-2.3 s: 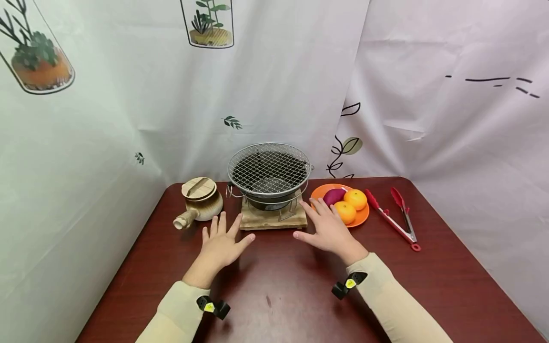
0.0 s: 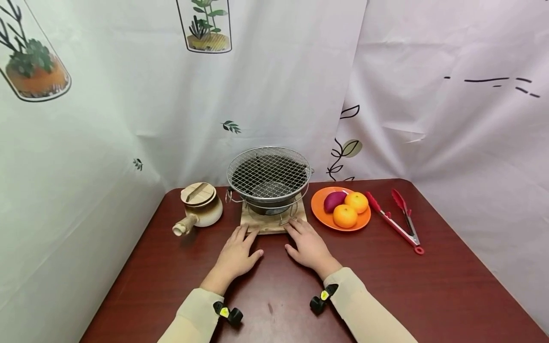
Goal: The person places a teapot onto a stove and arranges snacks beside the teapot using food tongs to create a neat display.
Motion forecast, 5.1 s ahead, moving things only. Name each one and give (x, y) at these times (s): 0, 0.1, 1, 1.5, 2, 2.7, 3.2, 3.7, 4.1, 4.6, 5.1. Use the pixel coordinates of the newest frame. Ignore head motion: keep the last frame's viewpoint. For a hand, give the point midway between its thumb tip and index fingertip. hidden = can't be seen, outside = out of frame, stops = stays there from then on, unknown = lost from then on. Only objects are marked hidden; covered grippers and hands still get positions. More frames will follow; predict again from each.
left hand: (255, 242) (254, 242) (209, 218) (192, 220) (183, 221) stops

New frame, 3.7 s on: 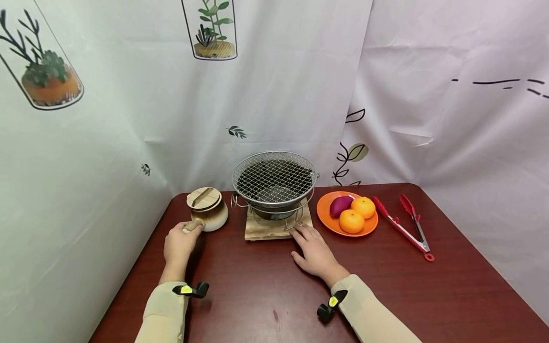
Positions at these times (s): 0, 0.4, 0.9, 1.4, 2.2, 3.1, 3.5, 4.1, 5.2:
ceramic teapot with wooden lid: (208, 210) (208, 209) (209, 210) (209, 210) (208, 210) (209, 209) (208, 210) (207, 207) (203, 200)
left hand: (188, 226) (189, 226) (189, 225) (189, 226) (187, 224) (190, 225) (188, 224) (186, 221) (181, 214)

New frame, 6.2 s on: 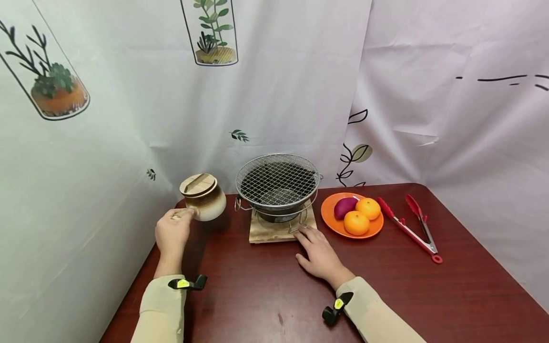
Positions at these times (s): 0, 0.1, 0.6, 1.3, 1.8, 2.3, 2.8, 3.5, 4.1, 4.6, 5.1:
ceramic teapot with wooden lid: (203, 198) (203, 197) (200, 190) (196, 184) (195, 180) (196, 178) (195, 175) (200, 167) (206, 159) (215, 152) (220, 148)
left hand: (180, 211) (180, 209) (176, 204) (170, 196) (168, 193) (170, 190) (169, 186) (174, 177) (182, 169) (190, 162) (196, 157)

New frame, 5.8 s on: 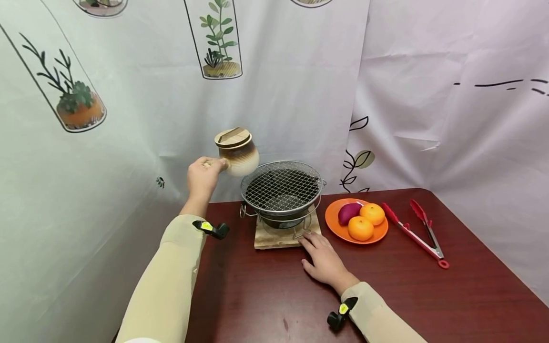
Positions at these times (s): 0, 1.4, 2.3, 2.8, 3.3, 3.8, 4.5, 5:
ceramic teapot with wooden lid: (238, 152) (254, 154) (263, 156) stops
left hand: (215, 161) (235, 161) (243, 161) (247, 163) (248, 165) (247, 166) (242, 166) (238, 164)

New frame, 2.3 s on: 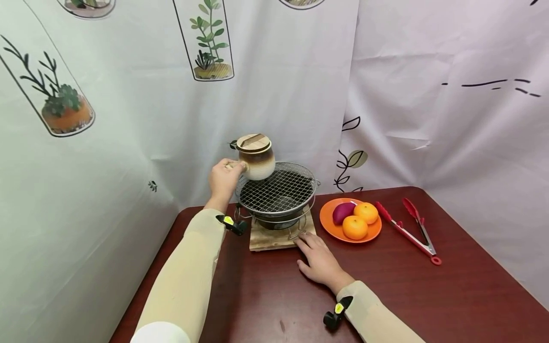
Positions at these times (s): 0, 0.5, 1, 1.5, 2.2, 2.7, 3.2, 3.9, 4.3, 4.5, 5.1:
left hand: (236, 163) (240, 164) (241, 166) (241, 168) (236, 168) (231, 166) (227, 168) (212, 188) (220, 208) (224, 216) (237, 231)

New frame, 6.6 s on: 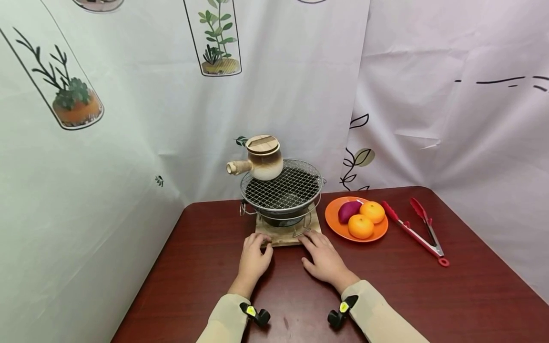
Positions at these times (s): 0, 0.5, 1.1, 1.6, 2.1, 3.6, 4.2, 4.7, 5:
right hand: (297, 250) (297, 250) (298, 250) (298, 250) (297, 250) (314, 244) (329, 240) (336, 241) (343, 241)

